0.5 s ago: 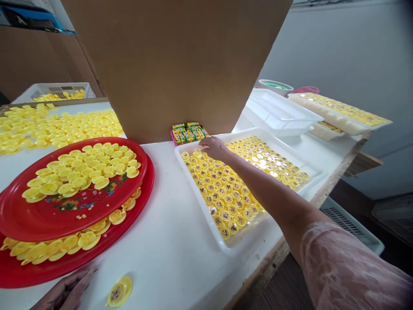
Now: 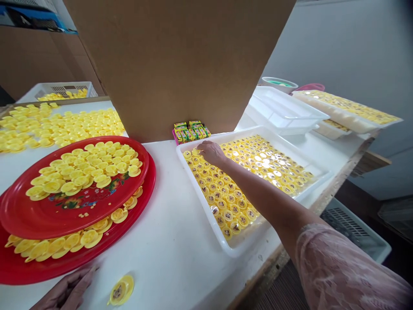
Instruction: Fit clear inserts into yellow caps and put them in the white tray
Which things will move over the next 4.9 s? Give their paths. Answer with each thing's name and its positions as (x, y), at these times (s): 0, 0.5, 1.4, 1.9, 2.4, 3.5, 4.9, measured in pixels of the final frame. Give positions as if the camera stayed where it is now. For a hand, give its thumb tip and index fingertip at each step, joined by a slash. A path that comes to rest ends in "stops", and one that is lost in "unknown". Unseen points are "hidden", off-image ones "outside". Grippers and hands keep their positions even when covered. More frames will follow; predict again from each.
yellow cap with fitted insert: (121, 290) (121, 290) (116, 303) (144, 274) (189, 156) hidden hidden
right hand: (200, 152)/(196, 150) (201, 155)/(195, 148) (119, 309)/outside (140, 298)/(134, 281) (195, 162)/(194, 156) (131, 175)/(133, 163) (112, 199)/(107, 174)

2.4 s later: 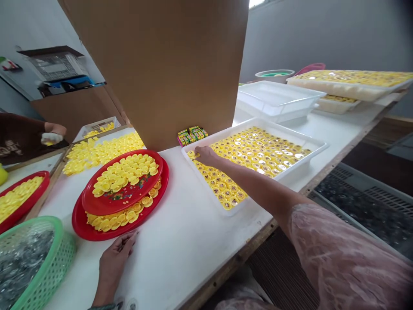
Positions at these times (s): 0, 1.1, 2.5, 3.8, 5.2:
handful of yellow caps: hidden hidden (138, 181) (168, 222) (167, 218)
left hand: (137, 234)/(134, 234) (114, 197)/(109, 194) (140, 188)/(134, 178) (168, 230)/(163, 218) (107, 192)/(110, 185)
right hand: (198, 157)/(196, 153) (153, 172)/(153, 164) (143, 191)/(137, 176) (172, 230)/(164, 213) (126, 186)/(122, 173)

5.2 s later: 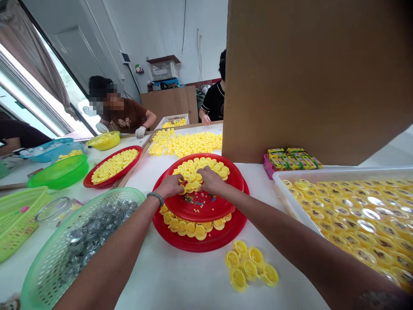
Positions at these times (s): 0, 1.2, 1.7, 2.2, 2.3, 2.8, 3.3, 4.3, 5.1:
small bunch of yellow caps: hidden (189, 187) (198, 219) (236, 303) (235, 300) hidden hidden hidden hidden
small bunch of yellow caps: hidden (198, 192) (236, 247) (255, 291) (251, 279) outside (235, 299) (235, 299) hidden
handful of clear inserts: hidden hidden hidden hidden hidden hidden (127, 241) outside outside
left hand: (182, 189)/(184, 182) (189, 191)/(190, 184) (200, 226)/(200, 212) outside/(234, 288) outside/(230, 282) (131, 262)/(117, 241) (132, 255)/(133, 235) outside outside
right hand: (199, 191)/(197, 175) (197, 199)/(196, 190) (239, 270)/(234, 251) outside/(258, 293) outside/(256, 285) outside outside outside outside/(238, 280)

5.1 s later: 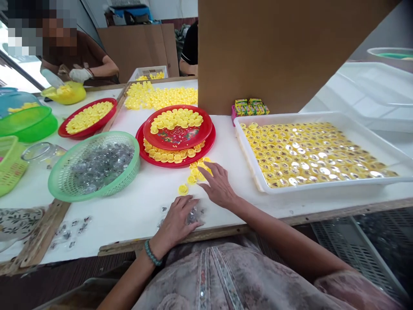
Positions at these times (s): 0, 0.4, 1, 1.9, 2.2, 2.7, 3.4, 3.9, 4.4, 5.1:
handful of clear inserts: (193, 214) (203, 215) (206, 216) (196, 217) stops
yellow cap: (183, 189) (183, 189) (183, 189) (183, 189) (183, 189) (185, 191) (195, 194) stops
left hand: (201, 222)/(200, 200) (202, 224)/(202, 205) (207, 199)/(209, 196) (206, 197)/(203, 196) (201, 200)/(198, 204) (188, 193)/(186, 186) (195, 197)/(197, 191) (194, 197)/(194, 192) (193, 199)/(192, 188) (193, 190)/(195, 189)
right hand: (200, 185)/(198, 170) (219, 217)/(212, 212) (218, 209)/(217, 209) (210, 196)/(206, 194) (202, 206)/(197, 197) (206, 202)/(202, 196) (207, 196)/(202, 182) (201, 197)/(193, 181) (201, 196)/(188, 180) (197, 197)/(198, 194)

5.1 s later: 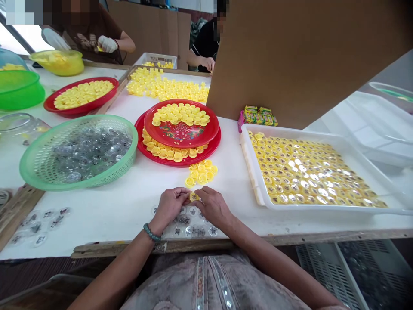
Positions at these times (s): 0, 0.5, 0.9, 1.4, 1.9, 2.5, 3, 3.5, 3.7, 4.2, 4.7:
yellow cap: (194, 197) (194, 198) (194, 199) (225, 188) stops
clear printed insert: (194, 197) (194, 198) (194, 199) (225, 187) stops
yellow cap: (190, 182) (190, 182) (190, 182) (191, 182) (190, 184) (189, 186) (189, 186) (189, 186) (189, 186) (188, 184) (189, 194)
clear printed insert: hidden hidden hidden hidden hidden (198, 198) (194, 198) (195, 204) (196, 204) (204, 206) (201, 194)
left hand: (191, 193)/(193, 193) (192, 193)/(193, 193) (196, 195)/(192, 196) (191, 182)/(187, 176) (192, 187)/(191, 181) (197, 196)/(197, 195) (193, 196)/(194, 194) (192, 202)/(189, 206) (194, 201)/(192, 204) (193, 186)/(185, 182) (188, 197)/(192, 181)
right hand: (195, 201)/(196, 198) (196, 201)/(197, 200) (195, 200)/(197, 201) (224, 189)/(225, 186) (207, 204)/(203, 206) (201, 197)/(200, 200) (197, 197)/(190, 191) (194, 209)/(191, 195) (199, 208)/(193, 201) (203, 209)/(202, 203) (201, 198)/(197, 189)

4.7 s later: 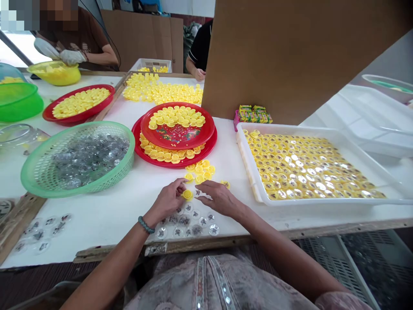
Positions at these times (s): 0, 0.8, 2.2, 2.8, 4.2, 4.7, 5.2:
yellow cap: (187, 195) (190, 194) (219, 187) stops
clear printed insert: (199, 195) (191, 193) (219, 187) stops
yellow cap: (190, 177) (190, 177) (190, 177) (190, 177) (190, 177) (188, 188) (200, 198)
clear printed insert: hidden hidden (210, 213) (214, 213) (207, 199) (213, 204) (212, 200)
left hand: (186, 197)/(190, 182) (192, 195)/(191, 185) (208, 215)/(209, 210) (208, 208)/(209, 211) (194, 188)/(193, 188) (181, 189)/(194, 185) (194, 199)/(204, 193)
right hand: (199, 198)/(195, 190) (198, 196)/(191, 195) (218, 212)/(213, 211) (219, 216)/(214, 209) (206, 203)/(203, 193) (207, 208)/(207, 199) (209, 206)/(207, 196)

